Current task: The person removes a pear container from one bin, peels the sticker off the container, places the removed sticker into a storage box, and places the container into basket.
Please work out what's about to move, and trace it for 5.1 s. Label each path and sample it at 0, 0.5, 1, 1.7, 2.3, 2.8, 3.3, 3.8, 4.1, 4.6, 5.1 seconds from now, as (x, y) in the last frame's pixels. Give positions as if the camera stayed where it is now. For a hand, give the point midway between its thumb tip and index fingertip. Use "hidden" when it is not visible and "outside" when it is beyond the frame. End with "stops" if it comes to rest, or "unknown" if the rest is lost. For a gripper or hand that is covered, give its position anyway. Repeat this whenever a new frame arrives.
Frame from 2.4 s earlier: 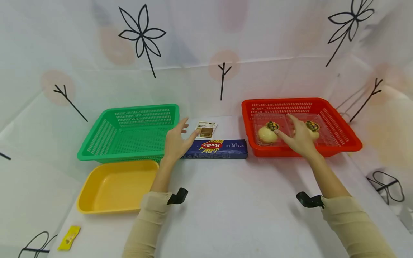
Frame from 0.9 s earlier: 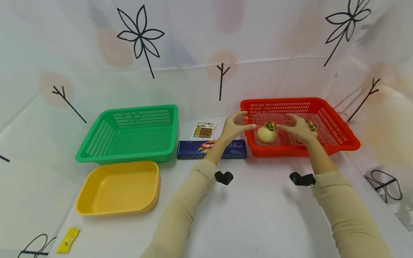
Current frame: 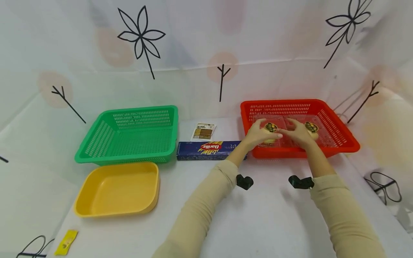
clear plastic container with a pear: (269, 130) (269, 130) (269, 130) (269, 127) (273, 121) (255, 134) (235, 154) (221, 171) (220, 177) stops
round black and yellow sticker: (271, 128) (271, 128) (271, 127) (274, 123) (276, 115) (254, 128) (234, 149) (219, 165) (218, 171) stops
left hand: (280, 126) (280, 127) (278, 129) (275, 127) (269, 122) (242, 134) (220, 157) (207, 175) (206, 180) stops
right hand: (289, 123) (289, 123) (290, 127) (292, 124) (297, 117) (279, 129) (260, 151) (246, 168) (243, 173) (241, 176) (240, 176)

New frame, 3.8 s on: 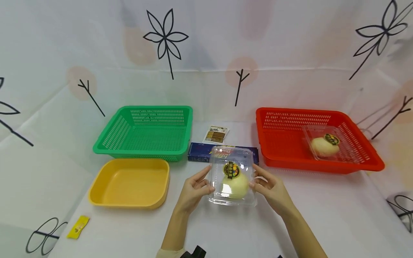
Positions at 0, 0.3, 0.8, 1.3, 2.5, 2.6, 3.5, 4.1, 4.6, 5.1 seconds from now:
clear plastic container with a pear: (232, 176) (230, 182) (229, 184) stops
round black and yellow sticker: (231, 170) (229, 175) (228, 178) stops
left hand: (217, 179) (216, 184) (216, 185) (216, 186) (219, 173) (221, 172) (232, 172) stops
right hand: (258, 176) (255, 180) (252, 183) (251, 183) (250, 177) stops

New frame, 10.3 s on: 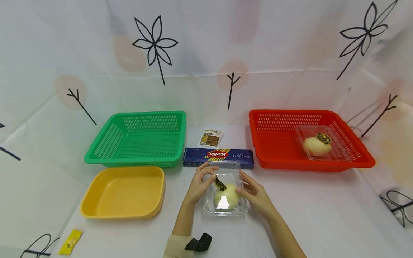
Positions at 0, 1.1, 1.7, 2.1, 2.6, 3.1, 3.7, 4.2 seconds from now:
round black and yellow sticker: (220, 184) (219, 184) (218, 184) (217, 184) (217, 184) (216, 181) (214, 181) (200, 186)
left hand: (221, 178) (219, 177) (219, 177) (218, 177) (218, 176) (218, 175) (214, 176) (199, 182)

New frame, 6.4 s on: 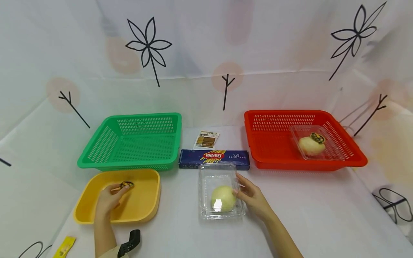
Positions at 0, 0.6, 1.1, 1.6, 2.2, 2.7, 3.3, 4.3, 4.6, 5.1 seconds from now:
round black and yellow sticker: (127, 185) (121, 187) stops
left hand: (128, 187) (127, 189) (123, 186) (121, 178) (149, 177) (183, 179) (206, 186) (208, 196) (209, 200) (204, 197)

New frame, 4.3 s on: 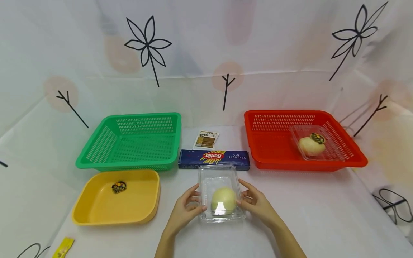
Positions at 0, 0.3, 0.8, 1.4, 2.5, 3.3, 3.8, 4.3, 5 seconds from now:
clear plastic container with a pear: (220, 193) (220, 194) (215, 190) (192, 170) (157, 141) (137, 137) (135, 137) (134, 139) (135, 143)
left hand: (208, 197) (209, 201) (204, 198) (179, 179) (143, 151) (123, 144) (118, 142) (118, 142) (121, 144)
right hand: (244, 192) (244, 196) (239, 193) (216, 176) (179, 149) (157, 145) (153, 146) stops

